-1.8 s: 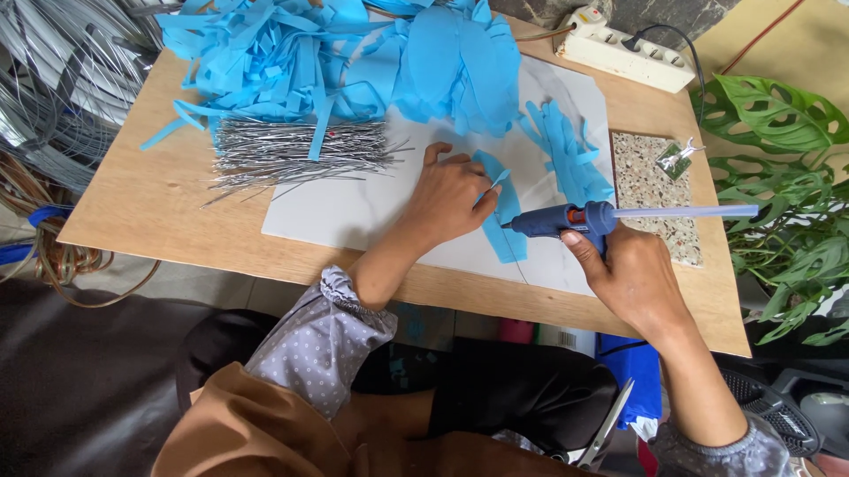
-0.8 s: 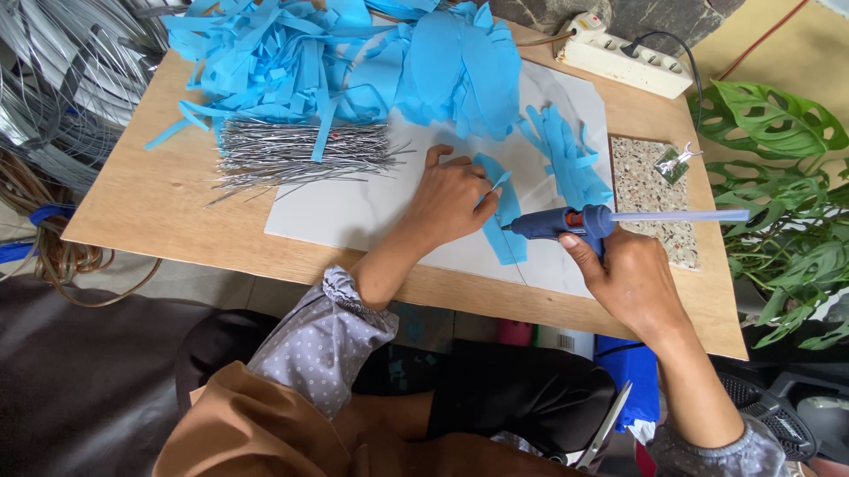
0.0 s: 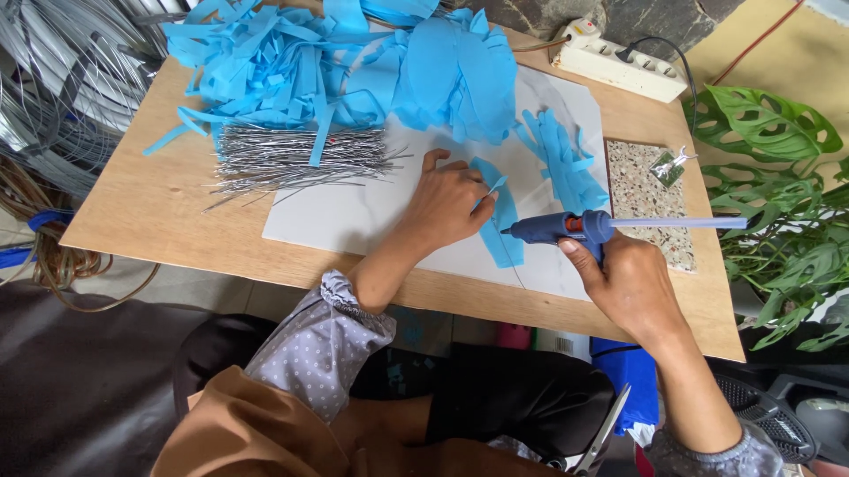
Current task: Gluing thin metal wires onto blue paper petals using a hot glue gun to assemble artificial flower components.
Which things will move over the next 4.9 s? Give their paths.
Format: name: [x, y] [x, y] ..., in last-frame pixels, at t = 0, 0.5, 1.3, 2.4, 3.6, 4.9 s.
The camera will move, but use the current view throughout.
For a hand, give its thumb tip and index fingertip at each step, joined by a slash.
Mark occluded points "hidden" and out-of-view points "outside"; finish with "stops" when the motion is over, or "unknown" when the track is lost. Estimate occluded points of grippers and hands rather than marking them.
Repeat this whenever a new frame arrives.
blue hot glue gun: [568, 228] [571, 233] [574, 237] [573, 245] [574, 245] [577, 252]
left hand: [492, 195]/[486, 195] [488, 196]/[485, 196] [488, 196]/[484, 196] [486, 194]/[467, 211] stops
right hand: [566, 248]/[599, 265] [570, 253]/[606, 276] [576, 259]/[611, 279] [574, 264]/[619, 293] [576, 261]/[599, 262] [580, 269]/[614, 287]

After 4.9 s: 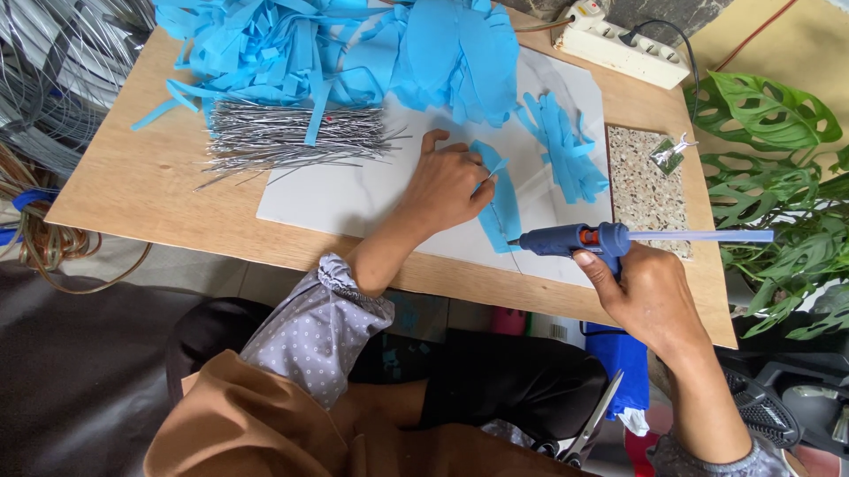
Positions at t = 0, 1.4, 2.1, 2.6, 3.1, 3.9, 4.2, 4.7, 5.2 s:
blue hot glue gun: [581, 238] [571, 301] [675, 177] stops
narrow blue paper strip: [496, 168] [489, 174] [487, 174] [489, 178] [503, 203] stops
left hand: [489, 177]/[469, 192] [492, 178]/[484, 180] [493, 178]/[486, 174] [492, 180]/[484, 181] [491, 228]/[484, 183] [511, 252]/[486, 179] [512, 254]/[487, 182] [515, 259]/[492, 189] [517, 260]/[491, 190]
right hand: [584, 256]/[617, 274] [587, 315]/[583, 280] [675, 207]/[693, 172] [524, 203]/[523, 154] [520, 209]/[512, 212] [521, 219]/[514, 223] [521, 225]/[517, 230] [518, 231]/[512, 233] [537, 235]/[516, 241]

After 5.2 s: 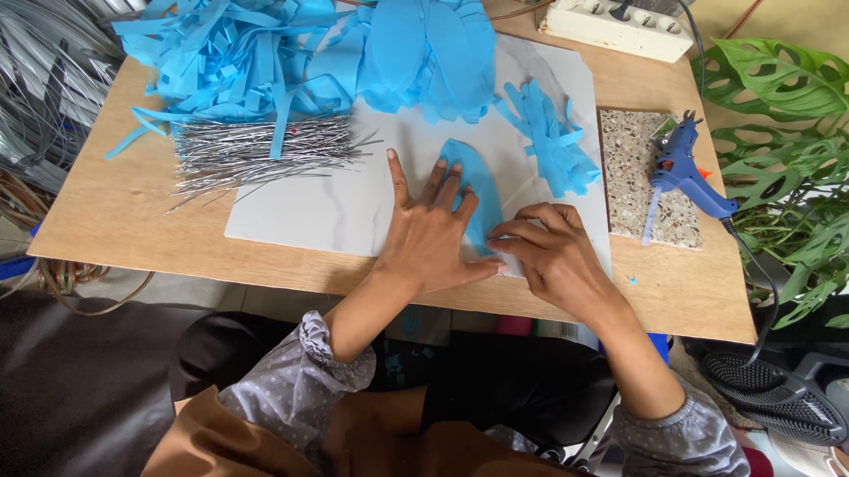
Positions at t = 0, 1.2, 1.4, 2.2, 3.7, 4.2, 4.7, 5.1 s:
blue paper petal with wire: [475, 196] [477, 198] [475, 200] [482, 200] [486, 227] [474, 239] [431, 218] outside
left hand: [500, 266]/[470, 195] [457, 238]/[470, 225] [456, 252]/[469, 236] [468, 297]/[484, 259] [446, 261]/[452, 222] [429, 242]/[435, 246] [381, 222]/[371, 201] [368, 255]/[370, 225]
right hand: [513, 241]/[492, 248] [536, 271]/[504, 253] [535, 271]/[504, 252] [535, 267]/[510, 243] [587, 296]/[595, 265] [503, 261]/[504, 233] [503, 206]/[495, 220] outside

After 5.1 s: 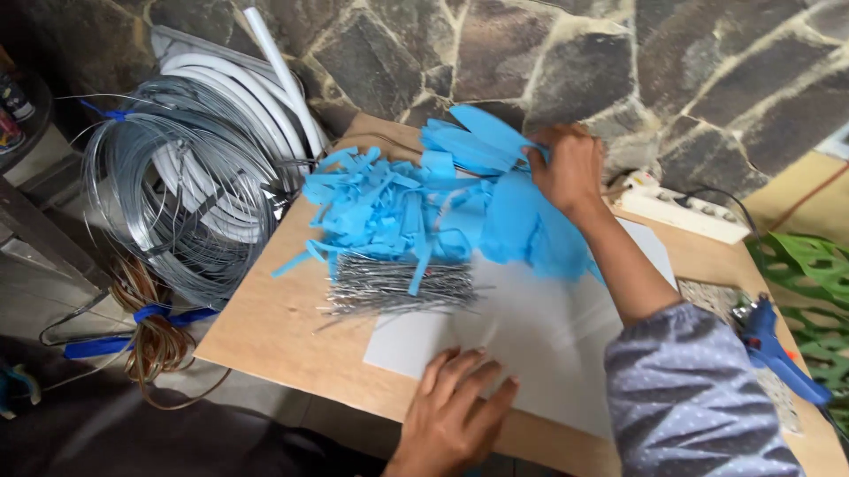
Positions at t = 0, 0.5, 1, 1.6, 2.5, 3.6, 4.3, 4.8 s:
blue paper petal with wire: [494, 134] [484, 111] [478, 143] [489, 127] [479, 153] stops
blue paper petal: hidden hidden hidden hidden hidden [560, 232] [601, 368] [570, 354]
left hand: [500, 404]/[513, 378] [505, 388]/[505, 375] [502, 389]/[502, 379] [503, 395]/[505, 384] [494, 396]/[494, 383] [499, 402]/[498, 387] [562, 353]/[555, 320] [527, 359]/[512, 340]
right hand: [533, 152]/[535, 143] [516, 126]/[514, 128] [504, 149]/[512, 144] [517, 135]/[519, 130] [528, 192]/[509, 182] [580, 237]/[583, 231] [627, 358]/[629, 390] [609, 364]/[606, 342]

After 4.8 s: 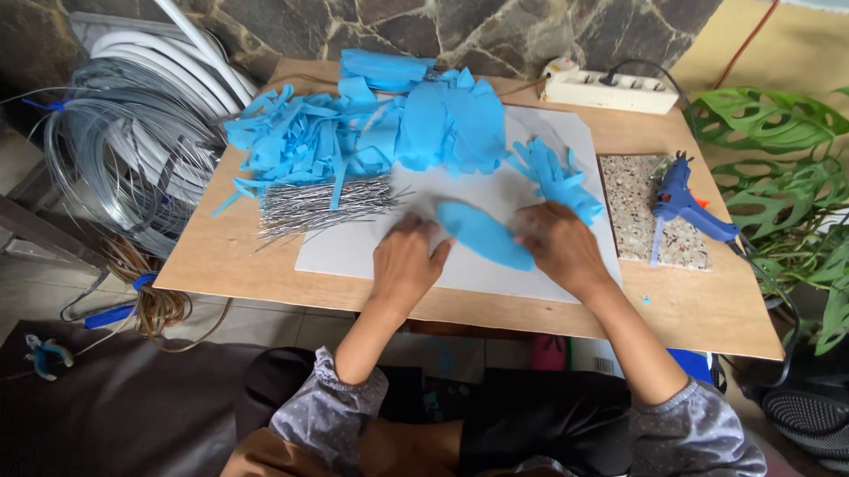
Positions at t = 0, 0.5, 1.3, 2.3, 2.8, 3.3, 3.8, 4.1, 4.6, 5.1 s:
thin metal wire: hidden hidden hidden [433, 303] [459, 297] [459, 297] [497, 267] [500, 243] [471, 241] [471, 242]
left hand: [446, 246]/[434, 234] [480, 273]/[483, 246] [369, 320]/[369, 307] [397, 269]/[394, 251] [447, 264]/[448, 250] [452, 263]/[450, 250] [453, 224]/[458, 209] [465, 252]/[462, 230] [458, 257]/[457, 232] [455, 255]/[457, 234]
right hand: [522, 237]/[519, 219] [506, 280]/[499, 265] [358, 204]/[360, 203] [441, 322]/[437, 321] [469, 305]/[458, 308] [467, 311]/[461, 304] [529, 297]/[522, 294] [537, 274]/[533, 264] [500, 267]/[487, 262] [504, 269]/[488, 263]

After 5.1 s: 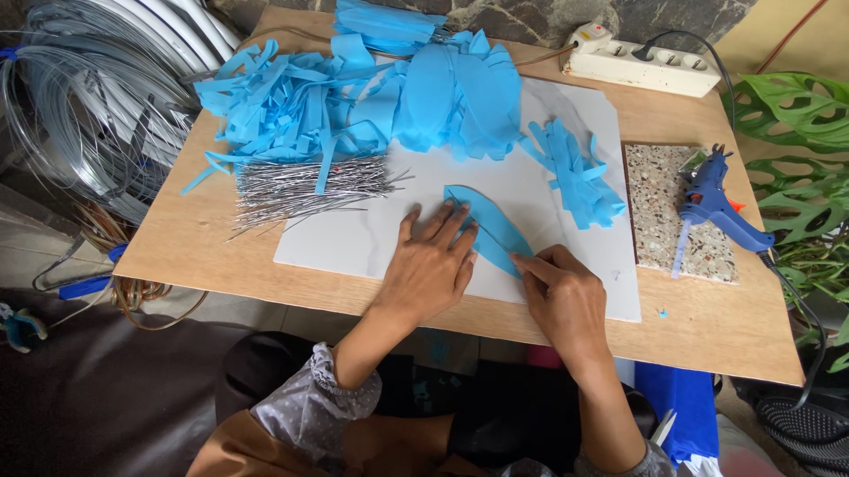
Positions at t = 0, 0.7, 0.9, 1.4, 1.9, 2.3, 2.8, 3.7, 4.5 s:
blue hot glue gun: [708, 199] [708, 199] [708, 199] [708, 199] [715, 198] [760, 188] [590, 139] [498, 186] [509, 187]
thin metal wire: [491, 236] [504, 245] [507, 245] [505, 246] [512, 250] stops
left hand: [474, 253]/[476, 227] [471, 256]/[487, 226] [473, 257]/[491, 230] [477, 260]/[487, 232] [489, 261]/[493, 226] [488, 261]/[490, 227] [479, 269]/[485, 232] stops
right hand: [529, 272]/[511, 264] [557, 292]/[545, 284] [566, 295]/[545, 289] [558, 305]/[542, 291] [733, 246]/[765, 193] [761, 213]/[775, 192] [579, 159]/[574, 187] [491, 201]/[508, 225] [504, 207]/[529, 223]

